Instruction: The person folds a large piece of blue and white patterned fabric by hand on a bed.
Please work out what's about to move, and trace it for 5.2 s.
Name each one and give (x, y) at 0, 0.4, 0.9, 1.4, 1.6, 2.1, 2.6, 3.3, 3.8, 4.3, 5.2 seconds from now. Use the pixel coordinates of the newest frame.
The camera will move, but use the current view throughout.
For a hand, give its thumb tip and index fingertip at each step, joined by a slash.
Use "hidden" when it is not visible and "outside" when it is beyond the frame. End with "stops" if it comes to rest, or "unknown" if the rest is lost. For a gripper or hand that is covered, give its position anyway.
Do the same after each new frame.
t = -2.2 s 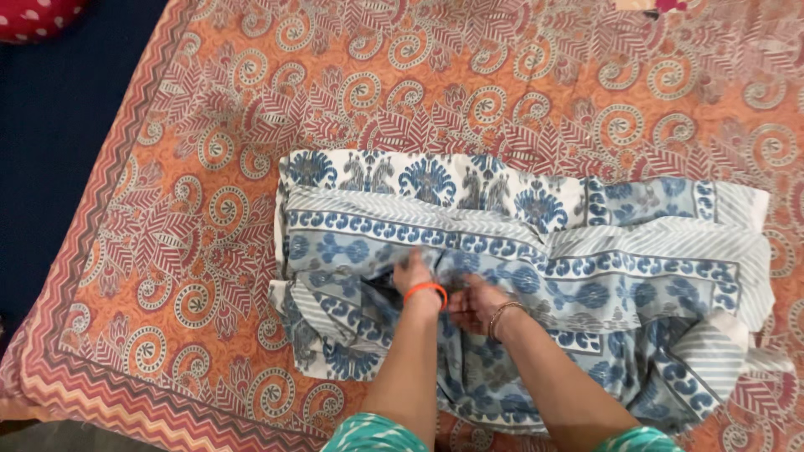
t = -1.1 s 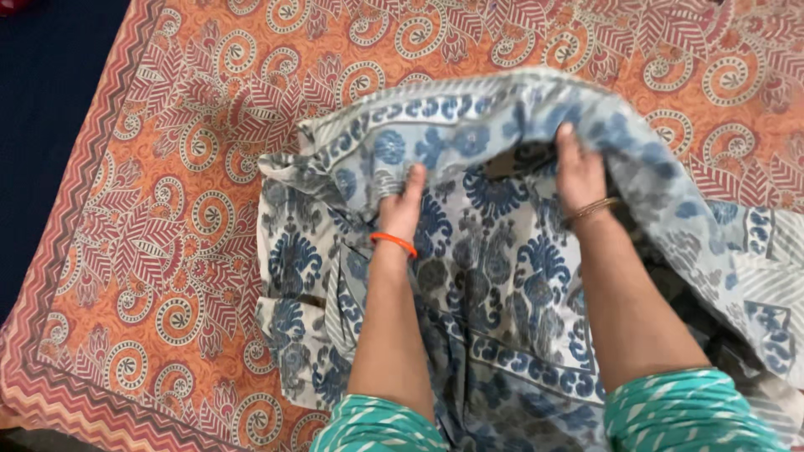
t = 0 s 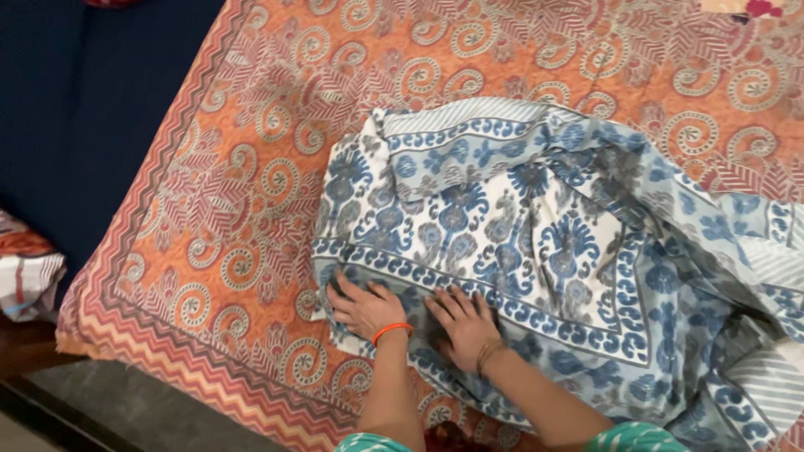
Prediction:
blue and white patterned fabric: (553, 257) (560, 272) (551, 266) (530, 262) (529, 266) (540, 267) (537, 276) (521, 288) (517, 280) (504, 267) (522, 264)
left hand: (370, 280)/(334, 270) (359, 295)/(339, 299) (373, 284)/(350, 274) (536, 426)/(549, 346) (535, 386)/(544, 363) (614, 431)/(618, 352) (578, 347)/(570, 311) (613, 399)/(619, 342) (598, 383)/(598, 351) (583, 361)/(592, 339) (604, 351)/(636, 294)
right hand: (448, 341)/(436, 298) (438, 379)/(434, 306) (505, 345)/(505, 326) (557, 426)/(558, 363) (576, 451)/(577, 390) (621, 370)/(630, 350) (632, 389)/(640, 330) (616, 353)/(614, 351) (627, 309)/(615, 335) (666, 253)/(652, 260) (632, 318)/(636, 299)

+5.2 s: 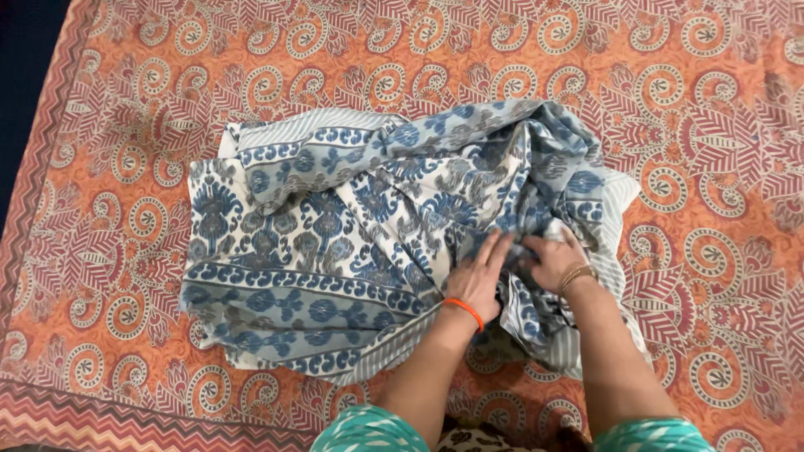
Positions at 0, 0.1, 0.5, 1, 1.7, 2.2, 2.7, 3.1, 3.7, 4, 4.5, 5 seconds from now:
blue and white patterned fabric: (412, 236) (411, 239) (415, 244) (410, 246) (419, 239) (429, 235) (424, 240) (431, 248) (427, 244) (441, 229) (431, 229) (432, 239)
left hand: (489, 298)/(503, 240) (493, 305)/(510, 260) (491, 330)/(502, 306) (507, 344)/(514, 317) (499, 343)/(504, 326) (497, 329)/(523, 272) (494, 326)/(496, 315) (503, 349)/(516, 298) (494, 336)/(495, 322) (487, 338)/(484, 321) (489, 339)/(487, 290) (456, 324)/(447, 290)
right hand: (521, 264)/(524, 246) (520, 281)/(518, 261) (515, 278)/(537, 268) (534, 316)/(550, 302) (614, 181)/(622, 181) (532, 253)/(546, 231) (527, 286)/(547, 271) (516, 275)/(523, 277) (547, 209)/(551, 214) (600, 100)/(602, 106) (497, 297)/(518, 254) (454, 319)/(458, 280)

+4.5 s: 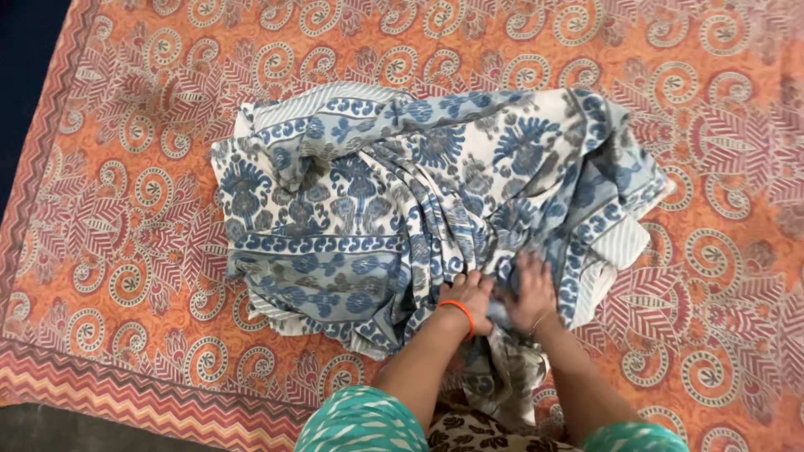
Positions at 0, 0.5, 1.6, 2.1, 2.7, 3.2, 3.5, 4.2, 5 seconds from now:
blue and white patterned fabric: (437, 220) (438, 229) (453, 215) (444, 223) (440, 203) (439, 196) (420, 200) (414, 212) (388, 254)
left hand: (487, 331)/(489, 283) (457, 315)/(449, 280) (419, 312)/(405, 283) (357, 245)/(326, 244) (346, 281)/(329, 265) (310, 252)/(283, 246) (266, 273)/(224, 286) (385, 305)/(366, 273) (452, 374)/(443, 310)
right hand: (498, 291)/(523, 249) (455, 309)/(461, 271) (422, 266)/(418, 235) (415, 322)/(405, 332) (340, 264)/(355, 230) (339, 251)/(341, 248) (318, 257)/(325, 243) (397, 303)/(399, 272) (463, 329)/(459, 312)

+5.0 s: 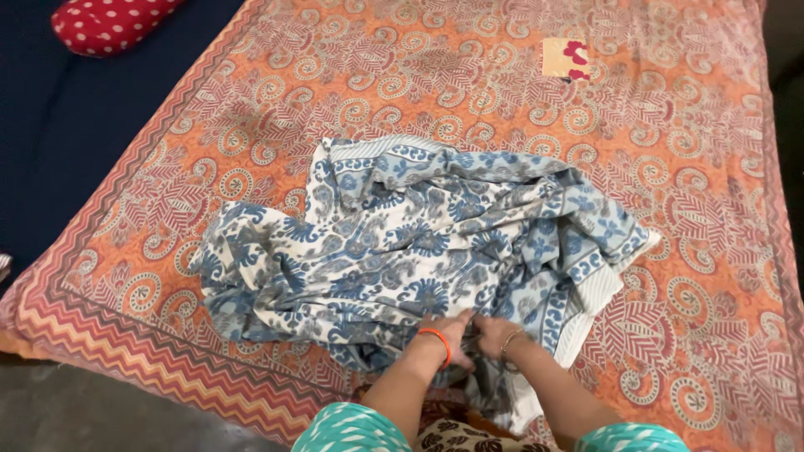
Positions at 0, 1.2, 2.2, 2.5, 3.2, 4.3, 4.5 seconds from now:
blue and white patterned fabric: (425, 257) (466, 256) (468, 248) (466, 250) (468, 255) (472, 256) (476, 254)
left hand: (468, 369)/(466, 313) (499, 357)/(487, 308) (554, 397)/(536, 351) (544, 374)/(537, 366) (599, 404)/(586, 348) (590, 397)/(584, 346) (580, 390)/(579, 346)
right hand: (479, 339)/(476, 326) (500, 326)/(492, 298) (599, 351)/(567, 325) (594, 334)/(569, 326) (649, 371)/(621, 331) (633, 358)/(612, 332) (630, 360)/(610, 334)

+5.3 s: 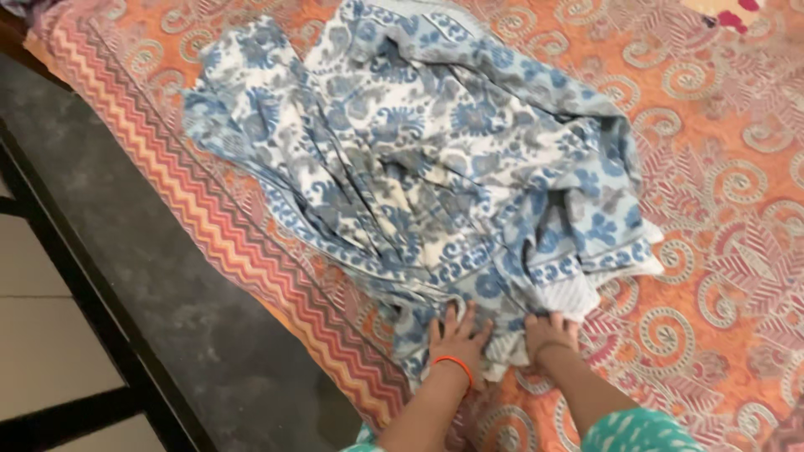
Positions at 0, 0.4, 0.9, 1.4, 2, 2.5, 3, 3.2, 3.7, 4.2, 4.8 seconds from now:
blue and white patterned fabric: (433, 182) (446, 194) (424, 187) (446, 190) (419, 184) (406, 185) (420, 192) (426, 196) (440, 202) (442, 199) (455, 210)
left hand: (471, 358)/(480, 333) (361, 252)/(317, 253) (381, 247)/(362, 218) (382, 236)/(372, 222) (376, 206)/(371, 181) (359, 184)/(367, 155) (387, 190)/(394, 172) (404, 236)/(420, 224) (349, 165)/(354, 198) (464, 194)/(484, 163) (397, 227)/(401, 187)
right hand: (527, 365)/(530, 323) (553, 371)/(553, 329) (485, 256)/(483, 250) (412, 240)/(424, 234) (372, 207)/(380, 182) (417, 177)/(420, 179) (448, 167)/(460, 165) (375, 165)/(406, 141) (441, 206)/(451, 200) (481, 199)/(487, 197) (429, 222)/(434, 202)

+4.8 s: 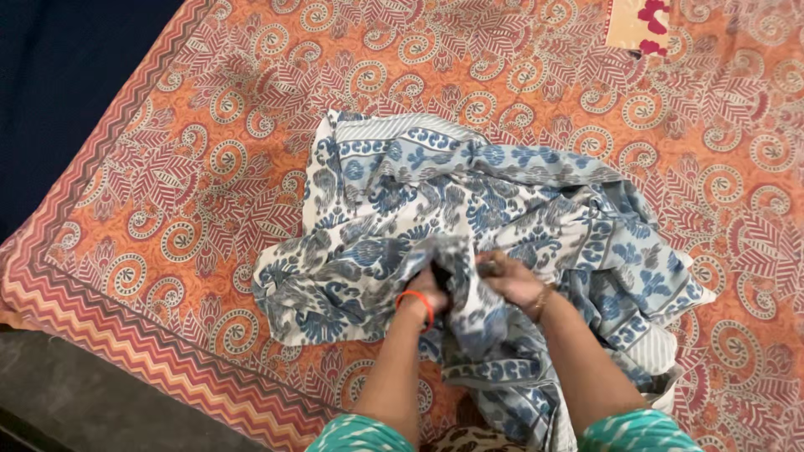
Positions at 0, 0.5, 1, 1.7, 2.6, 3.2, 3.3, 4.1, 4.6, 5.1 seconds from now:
blue and white patterned fabric: (496, 264) (487, 263) (523, 257) (524, 266) (517, 264) (524, 261) (526, 262) (511, 249) (511, 243) (514, 243)
left hand: (447, 298)/(429, 257) (326, 273)/(322, 319) (483, 224)/(495, 210) (427, 243)/(402, 238) (439, 259)/(434, 254) (452, 269)/(435, 261) (463, 281)/(445, 261) (412, 166)/(398, 155) (434, 251)/(384, 224) (411, 215)/(412, 207)
right hand: (483, 286)/(475, 263) (494, 307)/(495, 310) (500, 307)/(504, 309) (502, 311)/(507, 310) (498, 309)/(509, 315) (489, 285)/(502, 268) (487, 277)/(498, 261) (554, 232)/(554, 231) (440, 317)/(468, 266) (497, 243)/(495, 242)

